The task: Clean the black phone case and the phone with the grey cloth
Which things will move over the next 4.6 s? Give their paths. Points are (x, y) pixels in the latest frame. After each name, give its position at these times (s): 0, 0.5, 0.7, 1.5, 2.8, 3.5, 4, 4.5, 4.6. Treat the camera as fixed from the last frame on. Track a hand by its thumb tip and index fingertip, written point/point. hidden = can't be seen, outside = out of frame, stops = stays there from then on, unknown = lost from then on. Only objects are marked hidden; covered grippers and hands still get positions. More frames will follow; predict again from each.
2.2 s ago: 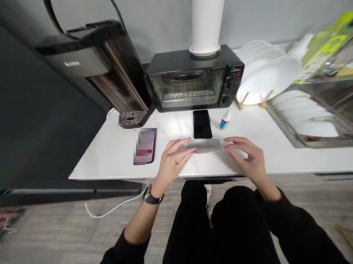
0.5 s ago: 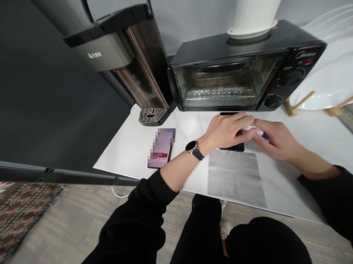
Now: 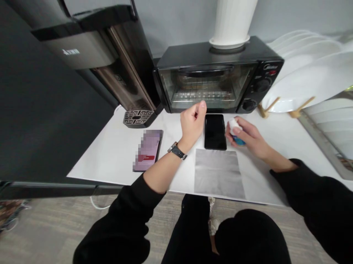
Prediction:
small white spray bottle with blue label: (237, 133) (241, 142) (236, 139) (238, 145) (236, 153) (240, 131) (257, 128) (257, 119) (255, 121)
clear spray bottle cap: hidden hidden hidden hidden (212, 117) (228, 129) (260, 120) (267, 108) (266, 109)
left hand: (204, 99)/(197, 117) (216, 105)/(205, 122) (218, 106)/(206, 122) (222, 109)/(208, 124) (223, 110)/(210, 124) (236, 130)/(230, 130) (232, 127)/(230, 125) (218, 133)/(205, 125) (214, 129)/(208, 123)
right hand: (236, 128)/(232, 132) (239, 127)/(225, 137) (228, 144)/(220, 127) (238, 145)/(237, 155) (226, 154)/(234, 156) (236, 129)/(239, 134) (260, 106)/(253, 125) (245, 114)/(252, 109) (245, 113)/(258, 104)

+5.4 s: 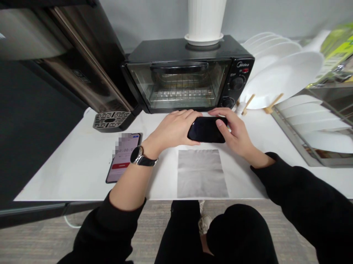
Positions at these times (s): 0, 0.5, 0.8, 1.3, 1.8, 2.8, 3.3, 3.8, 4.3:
black smartphone: (207, 130) (204, 127) (206, 128) (206, 127) (206, 117) (210, 132) (215, 132) (216, 119) (201, 110)
black phone case: (207, 131) (204, 129) (205, 130) (206, 129) (206, 119) (209, 135) (215, 136) (225, 146) (205, 161)
left hand: (200, 142)/(203, 118) (198, 139)/(201, 114) (200, 138)/(202, 114) (203, 139)/(203, 112) (206, 135)/(198, 103) (206, 145)/(208, 117) (210, 148)/(211, 116) (212, 138)/(206, 104) (205, 129)/(204, 103)
right hand: (217, 121)/(210, 114) (224, 114)/(216, 121) unknown

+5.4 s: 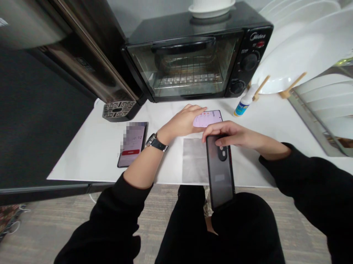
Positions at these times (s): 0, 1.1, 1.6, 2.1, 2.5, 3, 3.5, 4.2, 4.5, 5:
grey cleaning cloth: (197, 161) (197, 161) (197, 161) (215, 157) (216, 146) (204, 150) (213, 146) (216, 149) (211, 150) (219, 149)
black phone case: (220, 171) (211, 187) (199, 155) (182, 162) (202, 157) (209, 158) (207, 158) (202, 164) stops
left hand: (204, 130)/(207, 109) (204, 131)/(207, 105) (205, 174)/(184, 125) (180, 177)/(175, 151) (207, 175)/(200, 135) (202, 171)/(195, 138) (204, 171)/(198, 137) (210, 151)/(205, 119) (205, 130)/(203, 106) (202, 181)/(196, 138)
right hand: (214, 147)/(203, 142) (209, 166)/(196, 160) (208, 145)/(204, 135) (228, 153)/(228, 151) (226, 165)/(223, 161) (207, 177)/(201, 155) (216, 173)/(210, 153) (223, 176)/(213, 159) (219, 174)/(210, 159) (227, 175)/(217, 158)

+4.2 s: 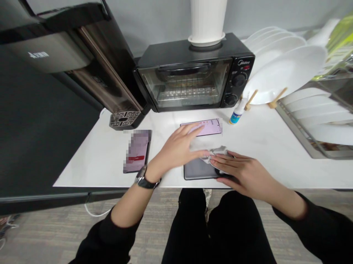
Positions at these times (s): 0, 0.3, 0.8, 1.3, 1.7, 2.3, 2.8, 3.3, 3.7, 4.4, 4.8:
grey cleaning cloth: (215, 154) (210, 155) (217, 155) (202, 162) (195, 160) (195, 144) (197, 147) (201, 152) (210, 144) (208, 144) (204, 144)
black phone case: (203, 169) (203, 169) (203, 169) (214, 163) (216, 159) (204, 162) (204, 163) (214, 148) (199, 151) stops
left hand: (209, 157)/(205, 128) (204, 137)/(202, 116) (203, 184)/(197, 144) (202, 182)/(195, 146) (200, 176)/(193, 146) (195, 171)/(190, 152) (194, 168)/(189, 151) (199, 171)/(197, 146) (189, 163)/(185, 142) (193, 161)/(186, 144) (197, 162)/(190, 144)
right hand: (222, 179)/(213, 164) (218, 178)/(210, 164) (226, 178)/(216, 163) (209, 188)/(201, 168) (196, 187)/(190, 166) (198, 181)/(185, 158) (203, 184)/(188, 165) (218, 193)/(199, 164) (218, 174)/(212, 152) (219, 170)/(208, 152) (214, 168)/(202, 147)

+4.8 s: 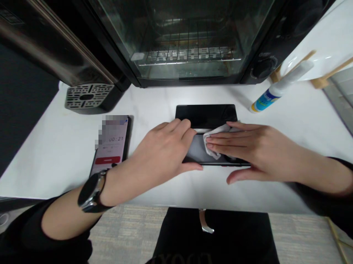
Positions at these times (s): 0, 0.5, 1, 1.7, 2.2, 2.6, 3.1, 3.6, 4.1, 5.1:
grey cleaning cloth: (213, 142) (213, 142) (214, 146) (207, 151) (221, 140) (205, 154) (206, 156) (224, 138) (238, 148) (210, 161)
black phone case: (205, 150) (220, 154) (202, 148) (220, 153) (204, 143) (217, 152) (209, 162) (209, 147) (210, 146) (218, 167)
left hand: (199, 166)/(190, 139) (208, 176)/(206, 141) (196, 167)/(193, 136) (209, 179)/(205, 141) (191, 160)/(183, 132) (207, 177)/(200, 145) (214, 177)/(208, 137) (200, 165)/(195, 134) (197, 164)/(193, 131) (216, 180)/(218, 135)
right hand: (226, 181)/(208, 145) (224, 216)/(195, 164) (233, 199)/(209, 167) (227, 213)/(199, 170) (232, 179)/(219, 153) (223, 205)/(199, 174) (222, 174)/(213, 166) (230, 162)/(223, 144) (250, 152)/(238, 160) (216, 187)/(202, 157)

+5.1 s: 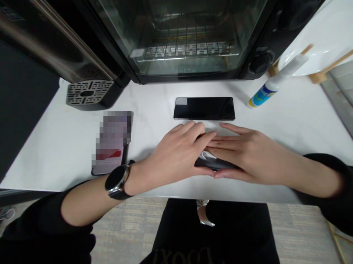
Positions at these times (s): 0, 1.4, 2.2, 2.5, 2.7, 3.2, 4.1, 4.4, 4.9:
grey cleaning cloth: (207, 155) (205, 160) (203, 159) (205, 158) (214, 149) (206, 155) (206, 138) (204, 123) (206, 82)
black phone case: (215, 161) (220, 144) (220, 144) (218, 143) (212, 155) (215, 150) (225, 142) (208, 151) (202, 114)
left hand: (213, 173)/(216, 130) (209, 170)/(206, 134) (209, 168)/(204, 135) (209, 169)/(205, 136) (212, 170)/(205, 137) (210, 172)/(205, 138) (210, 166)/(200, 137) (211, 149)/(203, 131) (198, 74)/(216, 92)
right hand: (213, 179)/(200, 152) (223, 196)/(201, 160) (221, 188)/(206, 159) (221, 186)/(210, 163) (216, 173)/(216, 149) (218, 186)/(214, 163) (218, 184)/(203, 155) (215, 157)/(205, 143) (213, 115)/(204, 105)

